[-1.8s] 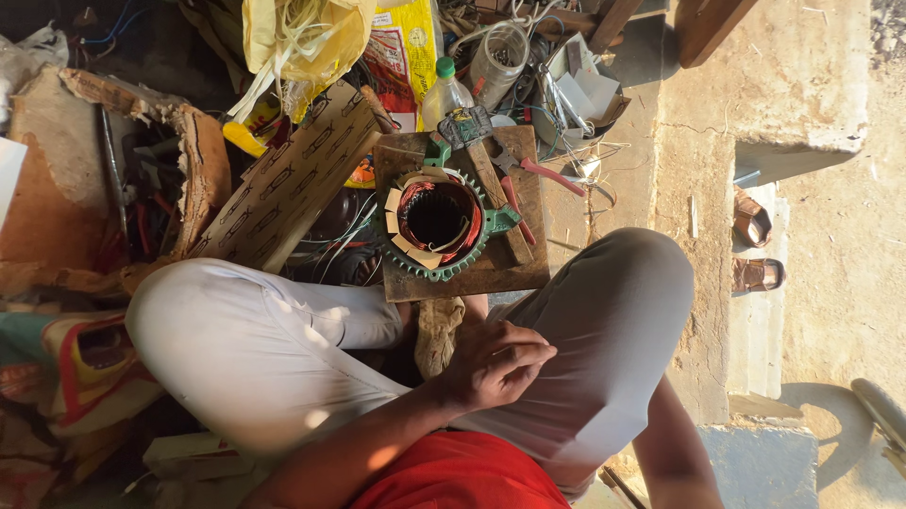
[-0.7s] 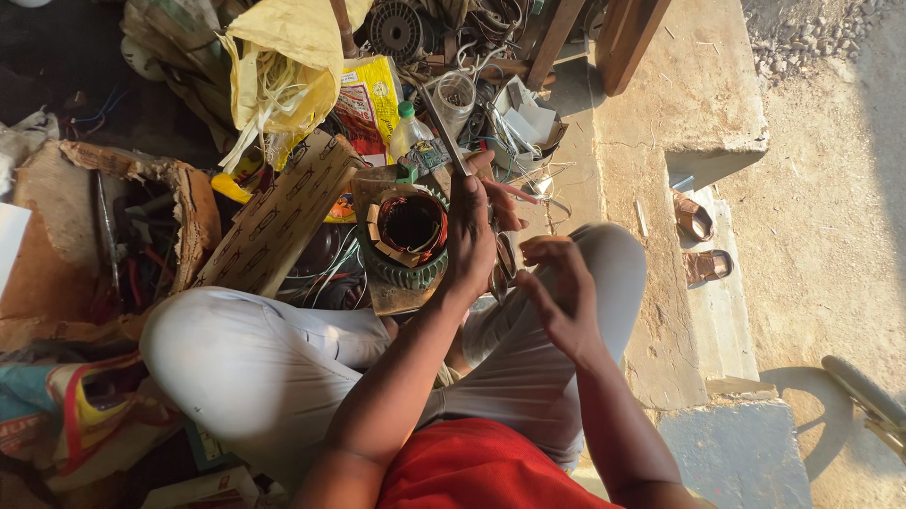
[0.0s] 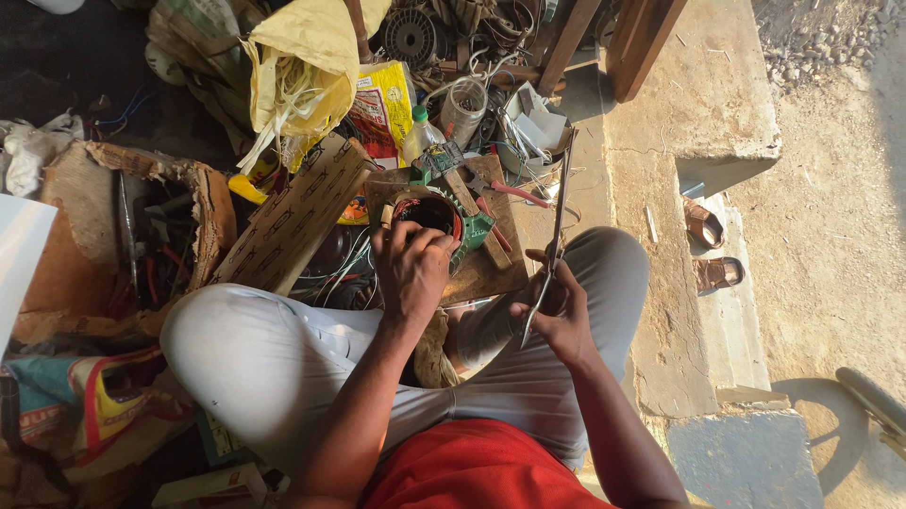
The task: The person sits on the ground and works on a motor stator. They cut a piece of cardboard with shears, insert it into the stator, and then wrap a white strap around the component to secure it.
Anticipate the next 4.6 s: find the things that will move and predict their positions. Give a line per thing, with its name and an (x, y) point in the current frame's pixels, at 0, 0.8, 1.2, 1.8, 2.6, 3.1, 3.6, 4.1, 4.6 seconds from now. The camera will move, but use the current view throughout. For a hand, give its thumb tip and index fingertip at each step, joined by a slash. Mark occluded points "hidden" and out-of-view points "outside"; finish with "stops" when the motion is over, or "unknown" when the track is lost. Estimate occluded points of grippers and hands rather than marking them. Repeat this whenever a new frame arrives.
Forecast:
large metal shears: (553, 252) (575, 227) (537, 240) (464, 278) (461, 277) (471, 276) (460, 277) stops
tan cardboard strip: hidden (519, 244) (472, 209) (486, 212) (492, 221) (454, 223) (471, 232) (457, 228) (459, 239)
left hand: (455, 243)/(446, 239) (466, 292)/(473, 267) (424, 258)/(425, 247) (437, 244)/(427, 224) (435, 251)/(409, 220) (400, 250)/(356, 213) (426, 259)/(385, 215) (424, 258)/(385, 219) (430, 260)/(399, 221)
right hand: (512, 311)/(529, 255) (504, 259)/(531, 234) (507, 303)/(515, 234) (454, 367)/(454, 279) (454, 366)/(445, 275) (473, 359)/(459, 269) (461, 361)/(446, 272) (461, 372)/(438, 278) (463, 364)/(443, 275)

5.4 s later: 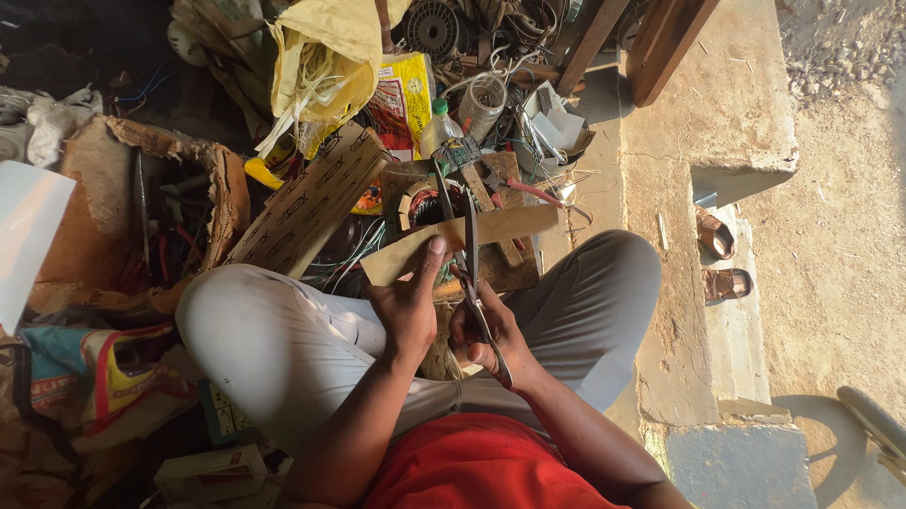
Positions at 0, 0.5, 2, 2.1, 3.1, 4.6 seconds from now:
large metal shears: (470, 276) (473, 275) (463, 282) (470, 279) (489, 273) (514, 279)
tan cardboard strip: (460, 235) (446, 243) (390, 260) (384, 262) (403, 264) (415, 271)
left hand: (438, 248)/(430, 232) (431, 250)/(422, 233) (429, 250)/(413, 232) (422, 247)/(405, 231) (442, 255)/(428, 240) (457, 260)/(445, 239)
right hand: (475, 358)/(455, 269) (477, 356)/(459, 266) (469, 360)/(451, 273) (473, 358)/(453, 273) (488, 347)/(472, 262) (494, 353)/(505, 262)

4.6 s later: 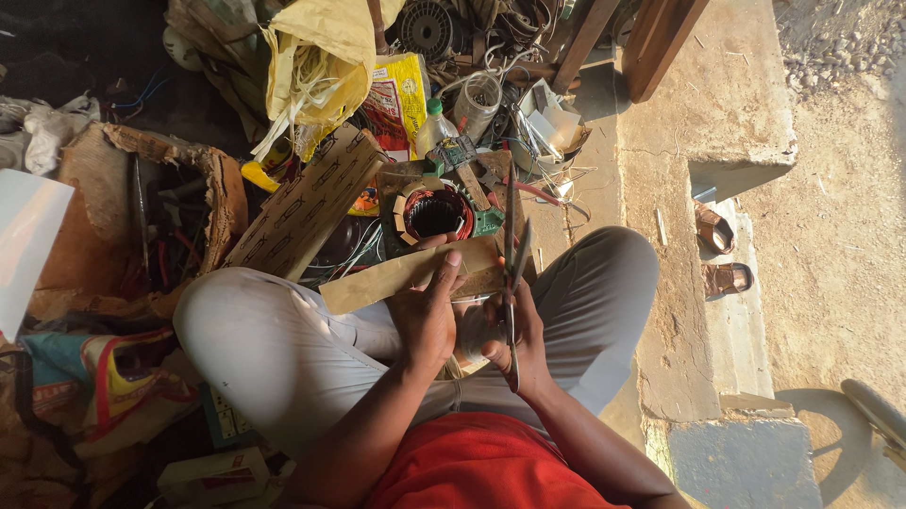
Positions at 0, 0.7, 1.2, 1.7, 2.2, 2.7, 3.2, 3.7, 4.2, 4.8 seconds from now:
large metal shears: (510, 280) (512, 281) (508, 281) (505, 279) (537, 215) (488, 224) (488, 247) stops
tan cardboard strip: (411, 273) (432, 274) (433, 277) (432, 276) (410, 236) (404, 225) (447, 179) (464, 179) (458, 170) (458, 177)
left hand: (453, 261)/(441, 241) (468, 269)/(448, 247) (474, 271)/(448, 241) (471, 268)/(447, 241) (435, 238)/(423, 214) (422, 241)/(419, 237) (426, 171)/(433, 169) (454, 172)/(469, 149) (448, 162)/(453, 148) (429, 185)/(434, 166)
right hand: (490, 355)/(501, 262) (494, 358)/(499, 273) (488, 352)/(497, 268) (489, 356)/(497, 272) (516, 246)/(543, 227) (488, 285)/(498, 250) (504, 236)/(540, 195) (476, 187)/(477, 166) (478, 173)/(467, 163) (484, 177)/(472, 168)

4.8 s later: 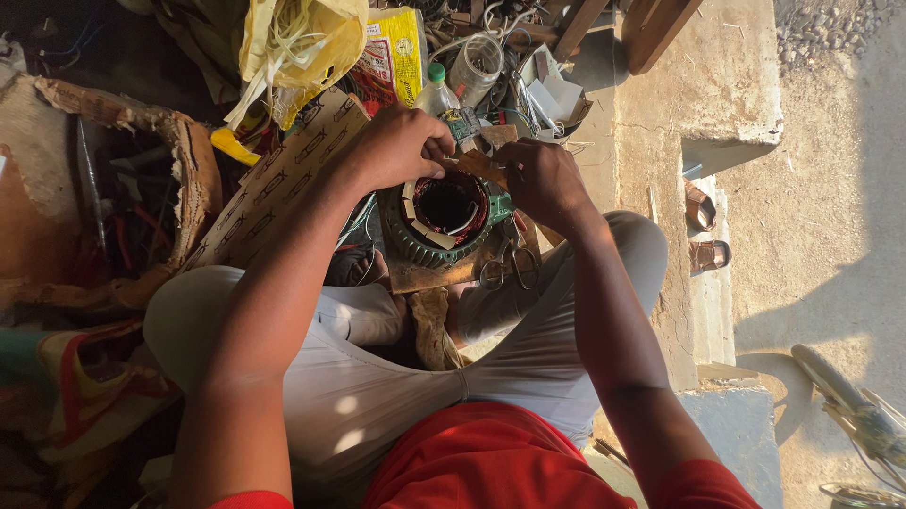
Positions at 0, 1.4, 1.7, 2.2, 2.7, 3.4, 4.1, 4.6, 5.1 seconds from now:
tan cardboard strip: (478, 165) (480, 147) (488, 132) (495, 190) (492, 188) (486, 160) (517, 205) (523, 207) (507, 211)
left hand: (445, 173)/(451, 151) (448, 178)/(454, 145) (449, 172)/(465, 117) (445, 162)/(458, 119) (443, 158)/(466, 124) (447, 185)/(466, 135) (450, 166)/(447, 152) (446, 175)/(443, 162) (457, 175)/(460, 164)
right hand: (509, 166)/(495, 156) (504, 154)/(499, 157) (508, 145)/(509, 144) (486, 170)/(487, 153) (489, 171)/(491, 162) (497, 153)/(467, 154) (463, 163)/(463, 161) (471, 167)/(466, 161) (472, 163)/(476, 157)

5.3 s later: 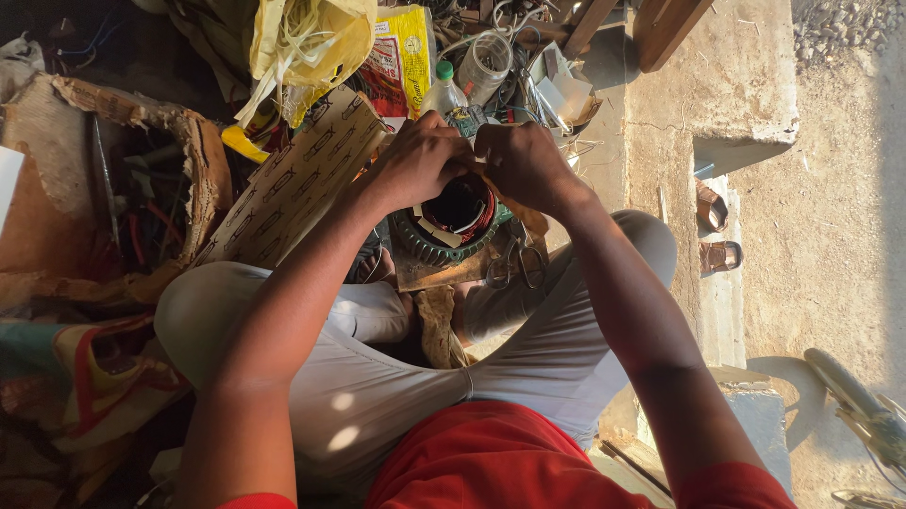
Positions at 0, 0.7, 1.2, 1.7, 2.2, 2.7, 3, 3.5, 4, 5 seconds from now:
tan cardboard strip: (515, 206) (491, 208) (493, 215) (495, 223) (500, 230) (496, 228) (494, 225) (495, 225) (492, 223) (491, 184)
left hand: (460, 174)/(463, 165) (452, 166)/(459, 159) (450, 154)/(468, 157) (460, 168)/(475, 163) (462, 173)/(464, 161) (458, 190)/(465, 164) (448, 191)/(465, 160) (461, 168)/(465, 159) (448, 170)/(467, 155) (477, 236)/(478, 188)
right hand: (473, 164)/(483, 153) (489, 170)/(486, 157) (491, 172)/(491, 178) (496, 186)/(493, 171) (479, 176)/(483, 178) (481, 180)/(481, 179) (481, 180)/(481, 177) (484, 176)/(483, 178) (476, 176)/(466, 174) (510, 219)/(497, 211)

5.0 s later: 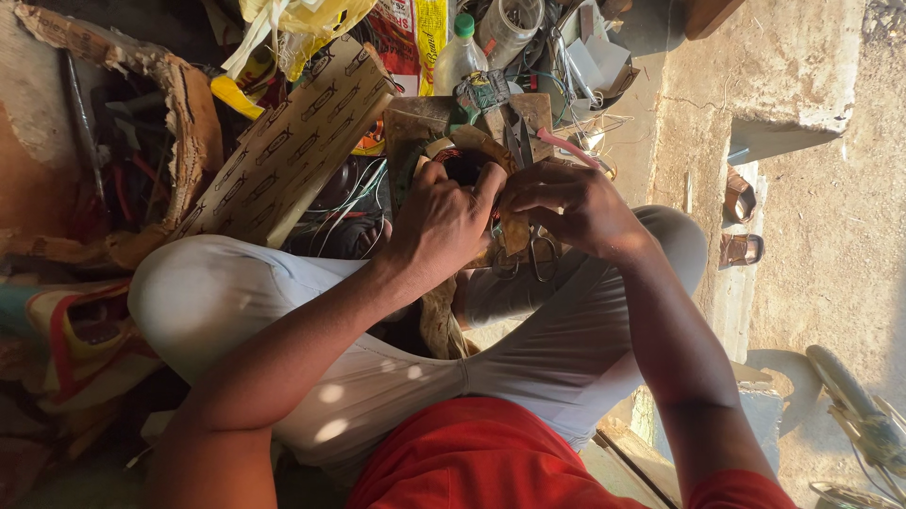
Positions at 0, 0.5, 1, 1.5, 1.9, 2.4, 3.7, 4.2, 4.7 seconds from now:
tan cardboard strip: (504, 177) (508, 178) (499, 159) (501, 153) (501, 148) (501, 147) (513, 148) stops
left hand: (483, 231)/(489, 180) (480, 219)/(487, 189) (474, 215)/(486, 187) (452, 270)/(456, 218) (457, 247)/(456, 226) (462, 239)/(456, 227) (465, 223)/(461, 222) (462, 222)/(461, 225) (460, 256)/(458, 221)
right hand: (521, 219)/(508, 210) (530, 220)/(513, 210) (515, 236)/(497, 218) (504, 241)/(494, 216) (503, 241)/(492, 221) (494, 243)/(477, 224) (497, 234)/(490, 217) (506, 234)/(492, 222) (485, 236)/(476, 213)

